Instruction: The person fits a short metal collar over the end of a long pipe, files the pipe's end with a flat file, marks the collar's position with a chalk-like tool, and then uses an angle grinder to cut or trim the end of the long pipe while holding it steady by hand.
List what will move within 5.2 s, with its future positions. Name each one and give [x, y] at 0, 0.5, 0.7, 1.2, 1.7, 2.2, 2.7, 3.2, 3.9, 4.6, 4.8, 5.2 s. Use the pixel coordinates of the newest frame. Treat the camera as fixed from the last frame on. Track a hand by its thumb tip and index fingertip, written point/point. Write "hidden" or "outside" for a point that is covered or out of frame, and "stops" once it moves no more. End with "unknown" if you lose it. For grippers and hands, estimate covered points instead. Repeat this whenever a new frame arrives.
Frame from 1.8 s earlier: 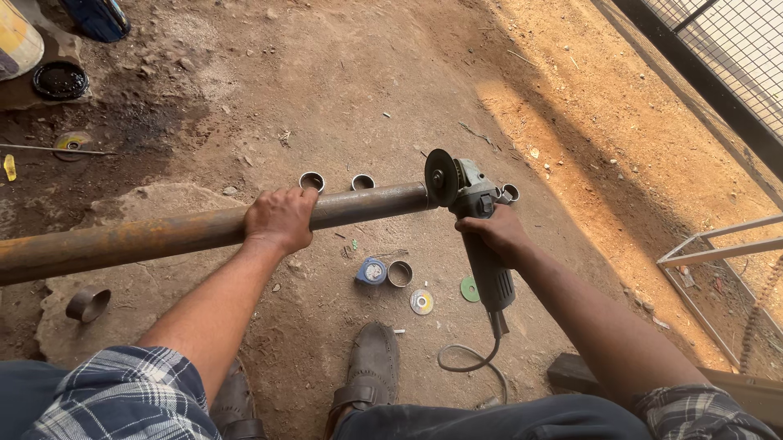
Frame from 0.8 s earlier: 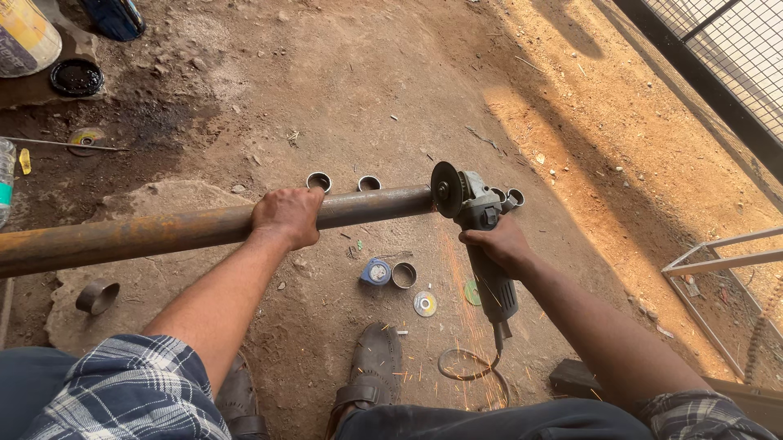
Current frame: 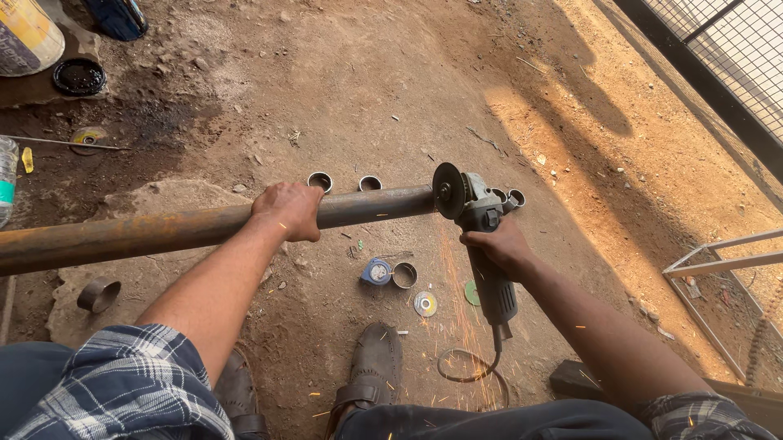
left hand: [309, 234]/[311, 208] [310, 236]/[311, 209] [311, 236]/[311, 209] [310, 239]/[310, 208] [310, 237]/[309, 209] [299, 214]/[311, 203] [304, 228]/[312, 207] stops
right hand: [463, 241]/[471, 236] [463, 240]/[477, 236] [462, 236]/[474, 234] [461, 230]/[470, 231] [462, 242]/[472, 231] [464, 233]/[476, 230] [461, 229]/[474, 229] [462, 230]/[471, 231] [465, 236]/[473, 235] [464, 244]/[478, 234] [464, 243]/[485, 227] [462, 240]/[473, 236]

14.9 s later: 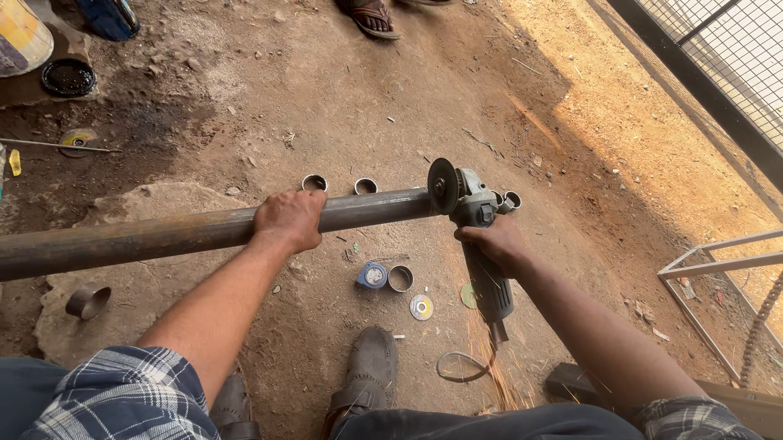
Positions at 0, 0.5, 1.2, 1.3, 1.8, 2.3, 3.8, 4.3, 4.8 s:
grey angle grinder: [481, 238] [481, 241] [483, 242] [483, 242] [479, 233] [482, 242] [478, 247] stops
right hand: [461, 234]/[471, 237] [459, 239]/[469, 233] [460, 242]/[469, 238] [460, 243]/[472, 237] [458, 231]/[470, 234] [460, 241]/[479, 231] [459, 245]/[477, 236] [459, 259]/[475, 250] [457, 252]/[474, 243]

